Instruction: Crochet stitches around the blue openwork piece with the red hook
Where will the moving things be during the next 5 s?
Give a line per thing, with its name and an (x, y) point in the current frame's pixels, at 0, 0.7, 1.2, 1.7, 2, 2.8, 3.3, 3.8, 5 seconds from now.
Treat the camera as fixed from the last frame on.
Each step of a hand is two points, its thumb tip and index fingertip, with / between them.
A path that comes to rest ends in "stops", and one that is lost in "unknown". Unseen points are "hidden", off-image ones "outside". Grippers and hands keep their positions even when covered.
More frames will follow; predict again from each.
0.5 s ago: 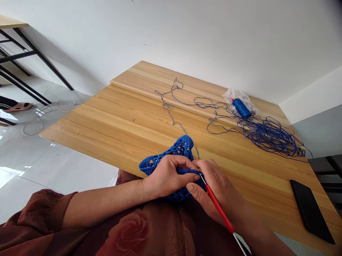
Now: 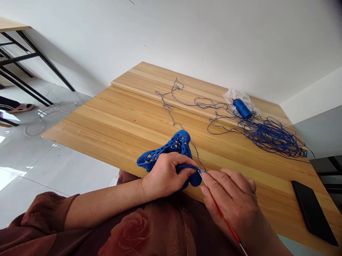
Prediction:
blue openwork crochet piece: (175, 155) (180, 172) stops
red-handled crochet hook: (226, 221) (232, 212) (232, 211) (237, 213) (247, 222) (242, 199) (244, 192) (244, 190) (252, 199)
left hand: (194, 169)/(198, 168) (203, 181)/(200, 177) (203, 178)/(201, 175) (201, 177)/(199, 176) (198, 180)/(196, 180) (201, 180)/(197, 179) (198, 177)/(195, 177) (200, 177)/(198, 177) (198, 174)/(194, 175)
right hand: (206, 186)/(200, 176) (205, 196)/(203, 180) (205, 181)/(205, 168) (211, 184)/(208, 179) (216, 193)/(205, 182) (211, 182)/(203, 179) (215, 177)/(205, 177) (215, 175)/(204, 175) (212, 183)/(201, 179)

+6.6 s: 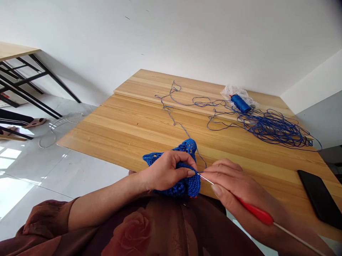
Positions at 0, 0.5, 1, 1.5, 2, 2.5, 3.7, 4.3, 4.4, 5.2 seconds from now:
blue openwork crochet piece: (178, 170) (174, 183) (170, 159) (172, 153) (173, 153) (173, 152) (170, 164) (175, 161) stops
red-handled crochet hook: (255, 211) (247, 223) (216, 190) (211, 182) (217, 184) (213, 183) (237, 183) (230, 172) (232, 171) (234, 163)
left hand: (197, 174)/(197, 175) (202, 193)/(197, 185) (192, 163)/(189, 162) (193, 159)/(194, 159) (197, 158)/(193, 160) (196, 160)/(197, 159) (187, 166)/(187, 167) (191, 161)/(192, 159) (190, 159)/(190, 158) (193, 159)/(190, 162)
right hand: (215, 188)/(200, 184) (207, 201)/(201, 196) (199, 165)/(194, 161) (188, 168)/(193, 148) (200, 158)/(198, 158) (188, 166)/(190, 147) (209, 173)/(193, 168) (206, 161)/(197, 158) (208, 160)/(199, 159) (208, 157)/(199, 160)

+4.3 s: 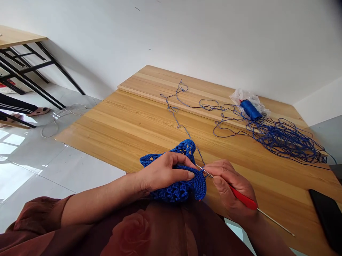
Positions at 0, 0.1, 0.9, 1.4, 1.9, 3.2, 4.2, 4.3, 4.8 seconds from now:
red-handled crochet hook: (244, 198) (246, 197) (250, 189) (255, 192) (230, 214) (238, 214) (249, 226) (253, 229) (266, 231)
left hand: (196, 177)/(197, 173) (196, 174)/(195, 172) (199, 175)/(195, 176) (198, 175)/(194, 176) (198, 177)/(196, 176) (203, 182)/(200, 178) (201, 183)/(198, 181) (200, 183)/(197, 181) (197, 188)/(196, 185)
right hand: (213, 178)/(204, 173) (216, 177)/(205, 175) (217, 174)/(206, 177) (215, 180)/(204, 180) (205, 182)/(203, 180) (207, 202)/(202, 182) (215, 192)/(209, 184) (218, 196)/(208, 185) (222, 201)/(202, 187)

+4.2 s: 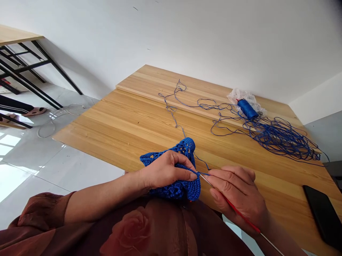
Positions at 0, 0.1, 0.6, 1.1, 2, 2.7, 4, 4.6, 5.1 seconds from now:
blue openwork crochet piece: (176, 171) (176, 171) (174, 173) (175, 170) (175, 172) (174, 173) (176, 167) (180, 178) (179, 173)
red-handled crochet hook: (244, 218) (247, 220) (258, 220) (241, 196) (246, 186) (245, 189) (226, 210) (251, 205) (227, 213)
left hand: (198, 178)/(196, 178) (198, 179)/(194, 177) (195, 183)/(193, 181) (199, 179)/(195, 178) (197, 173)/(193, 176) (194, 171)/(190, 172) (199, 177)/(195, 176) (199, 187)/(198, 184) (203, 178)/(196, 177)
right hand: (212, 187)/(206, 179) (215, 191)/(205, 180) (218, 195)/(200, 182) (209, 184)/(200, 175) (212, 180)/(200, 176) (211, 177)/(201, 175) (198, 185)/(200, 171) (218, 196)/(206, 195) (206, 182)/(200, 177)

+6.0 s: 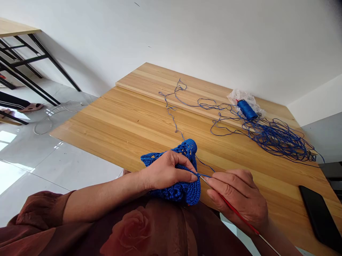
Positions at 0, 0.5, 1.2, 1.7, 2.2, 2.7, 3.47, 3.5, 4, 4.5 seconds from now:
blue openwork crochet piece: (177, 173) (176, 176) (178, 173) (176, 176) (176, 171) (177, 169) (179, 177) (179, 178) (177, 170) (175, 166)
red-handled crochet hook: (241, 216) (253, 230) (245, 195) (245, 182) (234, 206) (229, 210) (244, 187) (242, 188) (227, 210) (225, 212)
left hand: (199, 179)/(196, 178) (194, 188)/(193, 186) (197, 179)/(194, 176) (197, 177)/(192, 178) (195, 174)/(193, 174) (198, 179)/(195, 178) (199, 188)/(199, 187) (199, 189)/(199, 187) (201, 178)/(197, 177) (200, 178)/(203, 177)
right hand: (211, 188)/(207, 182) (214, 200)/(200, 186) (212, 175)/(203, 174) (212, 181)/(202, 181) (202, 175)/(202, 180) (200, 184)/(202, 172) (217, 184)/(207, 193) (216, 185)/(207, 193) (203, 181)/(200, 175) (196, 185)/(201, 175)

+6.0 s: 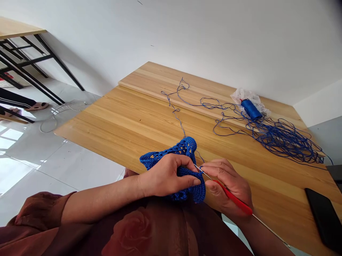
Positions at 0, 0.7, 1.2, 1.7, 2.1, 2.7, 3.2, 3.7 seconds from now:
blue openwork crochet piece: (178, 170) (177, 172) (177, 170) (176, 170) (175, 165) (175, 163) (181, 174) (177, 166)
red-handled crochet hook: (238, 203) (245, 185) (247, 185) (253, 189) (228, 204) (244, 226) (243, 219) (231, 220)
left hand: (201, 183)/(199, 176) (197, 173)/(195, 178) (197, 172)/(195, 175) (196, 172)/(194, 174) (197, 177)/(200, 175) (195, 174)/(200, 173) (200, 185)/(200, 183) (201, 184)/(206, 183)
right hand: (203, 183)/(200, 172) (215, 173)/(204, 175) (219, 175)/(207, 176) (214, 181)/(203, 177) (195, 186)/(198, 170) (210, 193)/(201, 181) (216, 209)/(204, 187) (199, 194)/(197, 166)

